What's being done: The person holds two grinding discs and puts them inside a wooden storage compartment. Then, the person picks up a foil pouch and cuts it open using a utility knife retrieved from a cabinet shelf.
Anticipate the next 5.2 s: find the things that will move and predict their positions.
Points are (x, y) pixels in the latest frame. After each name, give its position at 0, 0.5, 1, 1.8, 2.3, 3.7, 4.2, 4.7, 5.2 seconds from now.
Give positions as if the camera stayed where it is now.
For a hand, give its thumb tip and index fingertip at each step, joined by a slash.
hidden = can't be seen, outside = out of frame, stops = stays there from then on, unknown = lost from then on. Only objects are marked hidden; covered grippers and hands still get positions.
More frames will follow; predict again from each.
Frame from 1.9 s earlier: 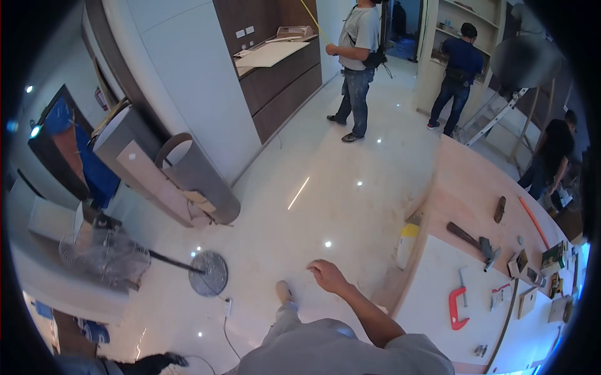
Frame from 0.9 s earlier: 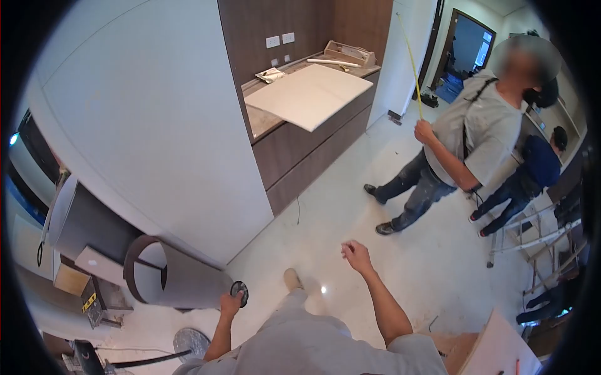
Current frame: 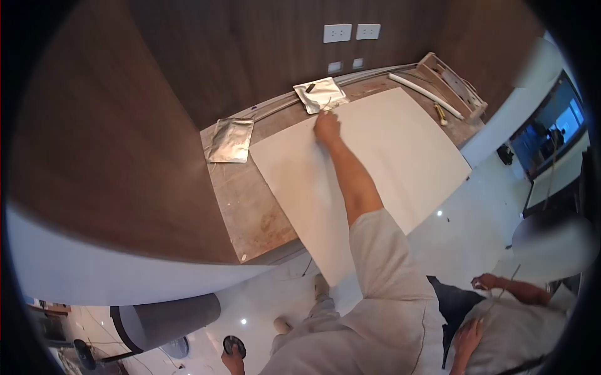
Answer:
black grinding discs: (234, 347) (260, 353) (263, 349) (255, 306) (300, 282) (265, 294) (272, 290) (362, 214) (333, 195)
silver foil pouch: (319, 95) (319, 93) (318, 93) (311, 116) (311, 116) (332, 113) (303, 151) (305, 146) (308, 161)
small black oblong piece: (310, 88) (310, 88) (306, 88) (297, 121) (297, 121) (297, 121) (297, 121) (299, 163) (291, 176)
left hand: (235, 345)/(233, 344) (267, 338)/(266, 341) (266, 340)/(267, 343) (253, 305)/(254, 302) (303, 283)/(289, 281) (261, 292)/(266, 296) (271, 285)/(275, 286) (302, 162)/(300, 159) (295, 176)/(294, 174)
right hand: (320, 121)/(322, 113) (325, 101)/(322, 97) (302, 105)/(303, 101) (379, 148)/(374, 142) (439, 104)/(437, 104) (370, 94)/(365, 92) (337, 220)/(330, 211) (370, 208)/(364, 200) (321, 177)/(322, 163)

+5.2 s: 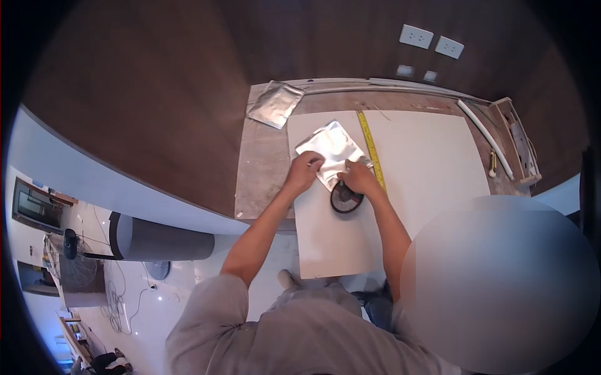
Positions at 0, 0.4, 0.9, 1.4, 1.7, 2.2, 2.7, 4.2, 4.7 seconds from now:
black grinding discs: (347, 195) (346, 226) (359, 269) (366, 259) (377, 272) (356, 254) (352, 250) (328, 265) (313, 272)
silver foil pouch: (333, 153) (336, 157) (336, 157) (336, 157) (336, 157) (335, 156) (336, 155) (321, 223) (318, 191)
silver foil pouch: (275, 104) (275, 104) (279, 92) (391, 118) (483, 116) (483, 121) stops
small black oblong piece: (315, 160) (294, 164) (269, 169) stops
left hand: (315, 162)/(316, 160) (278, 144)/(267, 133) (280, 97)/(276, 95) (382, 110)/(387, 108) (469, 119)/(462, 107) (345, 188)/(338, 179) (341, 175)/(338, 175) (286, 191)/(280, 185) (295, 214)/(298, 204)
right hand: (341, 174)/(350, 160) (340, 203)/(336, 205) (357, 240)/(349, 242) (372, 230)/(360, 228) (387, 254)/(381, 246) (368, 259)/(374, 247) (363, 256)/(375, 236) (336, 253)/(335, 239) (327, 257)/(330, 219)

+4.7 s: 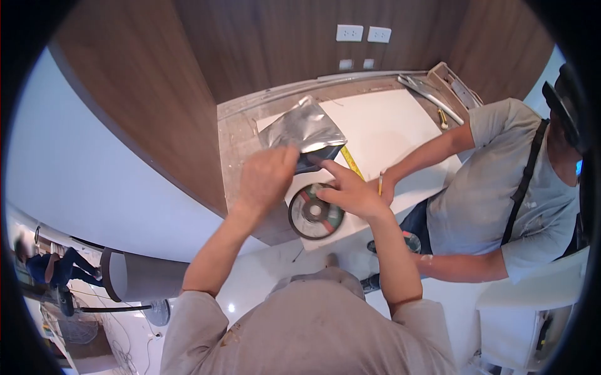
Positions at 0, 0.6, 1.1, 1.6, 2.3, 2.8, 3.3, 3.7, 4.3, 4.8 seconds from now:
black grinding discs: (316, 211) (331, 185) hidden hidden hidden hidden hidden hidden hidden hidden
silver foil pouch: (302, 134) (308, 164) (308, 174) (306, 197) (227, 244) (219, 289) (226, 338) (274, 323) (331, 312) (345, 313)
white cabinet door: (99, 183) (99, 183) (99, 183) (99, 183) (99, 183) (99, 183) (99, 183) (99, 183) (103, 187) (125, 195)
left hand: (290, 159)/(291, 150) (305, 184)/(304, 184) (327, 205)/(324, 201) (272, 171)/(284, 179) (266, 237)/(245, 207) (214, 298)/(215, 292) (206, 338)/(214, 332) (261, 306)/(263, 303) (226, 231)/(230, 220) (234, 228)/(234, 223)
right hand: (323, 191)/(316, 164) (341, 168)/(341, 160) (333, 181)/(327, 181) (330, 201)/(323, 180) (272, 223)/(283, 235) (197, 257)/(194, 248) (203, 330)/(180, 305) (291, 297)/(293, 293) (348, 299)/(348, 297) (353, 302)/(353, 300)

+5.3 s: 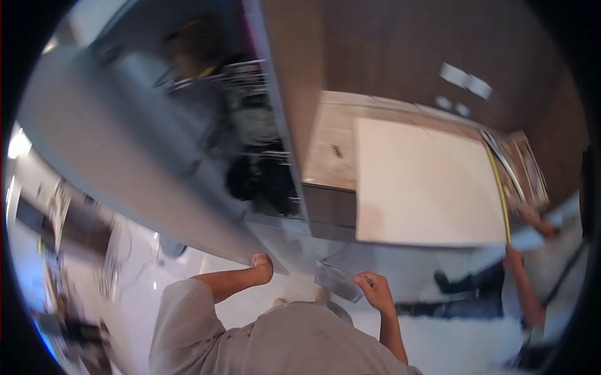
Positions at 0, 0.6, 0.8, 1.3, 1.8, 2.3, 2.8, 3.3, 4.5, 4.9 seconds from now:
silver foil pouch: (338, 281) (201, 221) (166, 198) (176, 204) (174, 219) (180, 213) (178, 215) (189, 189) (178, 198) (185, 201)
white cabinet door: (127, 164) (96, 200) (95, 167) stops
yellow and red utility blade case: hidden (202, 72) (202, 72) (202, 72) (202, 74) (205, 74) (198, 74) (138, 63) (131, 169) (133, 176)
left hand: (250, 271)/(254, 270) (212, 283)/(211, 276) (186, 239)/(198, 226) (167, 221)/(176, 210) (167, 234)/(177, 223) (173, 227)/(181, 217) (170, 229)/(181, 219) (175, 199)/(192, 190) (168, 203)/(180, 195) (174, 205)/(189, 197)
right hand: (356, 280)/(355, 280) (218, 203)/(220, 201) (183, 187)/(187, 186) (194, 66)/(193, 68) (205, 67)/(203, 72) (204, 69)/(203, 73) (202, 71)/(198, 71) (138, 55)/(141, 49) (135, 167)/(130, 153) (136, 174)/(130, 161)

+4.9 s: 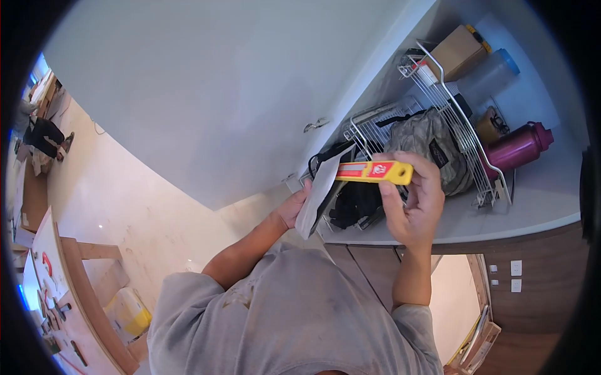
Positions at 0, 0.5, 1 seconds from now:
silver foil pouch: (321, 192) (321, 205) (329, 191)
yellow and red utility blade case: (369, 172) (340, 185) (349, 184)
right hand: (380, 182)/(396, 156) (343, 186)/(348, 156) (355, 176)/(359, 159)

